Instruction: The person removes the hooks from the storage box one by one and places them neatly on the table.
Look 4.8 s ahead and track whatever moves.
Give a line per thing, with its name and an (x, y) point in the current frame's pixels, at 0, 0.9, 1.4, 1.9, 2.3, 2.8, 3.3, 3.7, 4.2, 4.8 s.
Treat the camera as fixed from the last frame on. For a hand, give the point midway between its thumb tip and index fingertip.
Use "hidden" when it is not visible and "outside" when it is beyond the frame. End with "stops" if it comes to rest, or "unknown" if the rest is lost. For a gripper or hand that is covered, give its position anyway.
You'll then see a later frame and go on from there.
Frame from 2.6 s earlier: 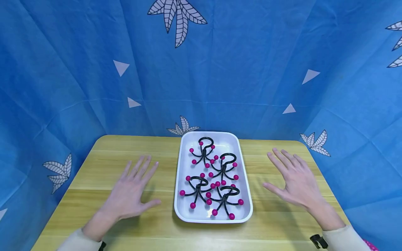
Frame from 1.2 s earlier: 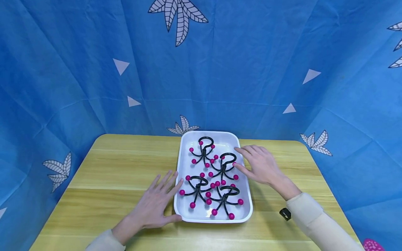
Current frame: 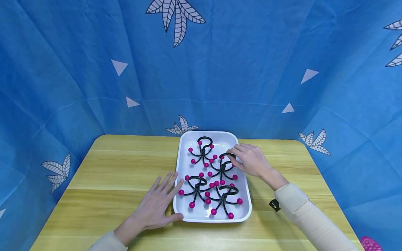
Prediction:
black hook with pink ball tips: (223, 168) (225, 164) (227, 159) (233, 151) (240, 146) (249, 143) (255, 142) (257, 145) (256, 148) (255, 149)
right hand: (229, 155) (230, 151) (233, 146) (240, 139) (247, 134) (257, 129) (262, 130) (264, 132) (261, 136) (261, 136)

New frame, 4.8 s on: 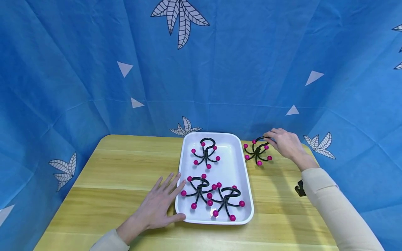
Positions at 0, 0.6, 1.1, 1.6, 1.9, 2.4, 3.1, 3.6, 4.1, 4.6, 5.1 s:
black hook with pink ball tips: (206, 153) (206, 153) (206, 153) (206, 153) (206, 153) (206, 153) (206, 152) (207, 153) (211, 151) (216, 149) (226, 150)
right hand: (265, 138) (259, 134) (244, 132) (225, 133) (217, 135) (209, 139) (210, 140) (210, 141) (214, 139) (220, 137) (231, 137)

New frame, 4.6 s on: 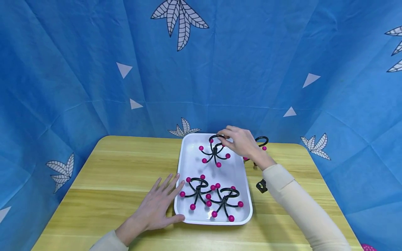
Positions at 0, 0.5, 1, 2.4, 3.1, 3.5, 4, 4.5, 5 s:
black hook with pink ball tips: (215, 150) (225, 151) (235, 154) (276, 160) (286, 158) (288, 156) (286, 154) stops
right hand: (219, 138) (230, 138) (242, 141) (285, 148) (296, 146) (297, 144) (295, 142) stops

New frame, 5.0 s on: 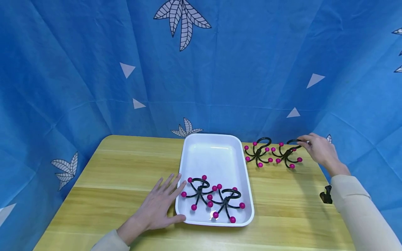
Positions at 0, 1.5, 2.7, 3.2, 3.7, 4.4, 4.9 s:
right hand: (298, 141) (287, 146) (254, 172) (240, 183) (232, 190) (232, 192) (233, 193)

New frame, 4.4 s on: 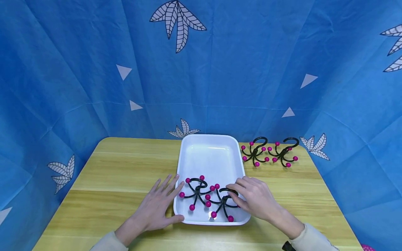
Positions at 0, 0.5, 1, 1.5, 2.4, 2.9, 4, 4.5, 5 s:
black hook with pink ball tips: (224, 200) (225, 201) (228, 198) (237, 190) (259, 181) (266, 181) (263, 185) stops
right hand: (229, 191) (230, 192) (233, 186) (244, 176) (267, 168) (273, 167) (269, 173) (269, 172) (267, 170)

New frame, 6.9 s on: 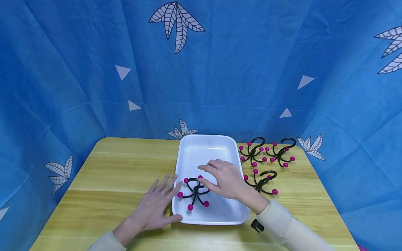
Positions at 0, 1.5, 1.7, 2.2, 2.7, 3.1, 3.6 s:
black hook with pink ball tips: (195, 192) (198, 194) (200, 193) (206, 188) (218, 182) (227, 175) (240, 172)
right hand: (200, 173) (198, 181) (200, 181) (207, 176) (221, 169) (231, 162) (245, 157)

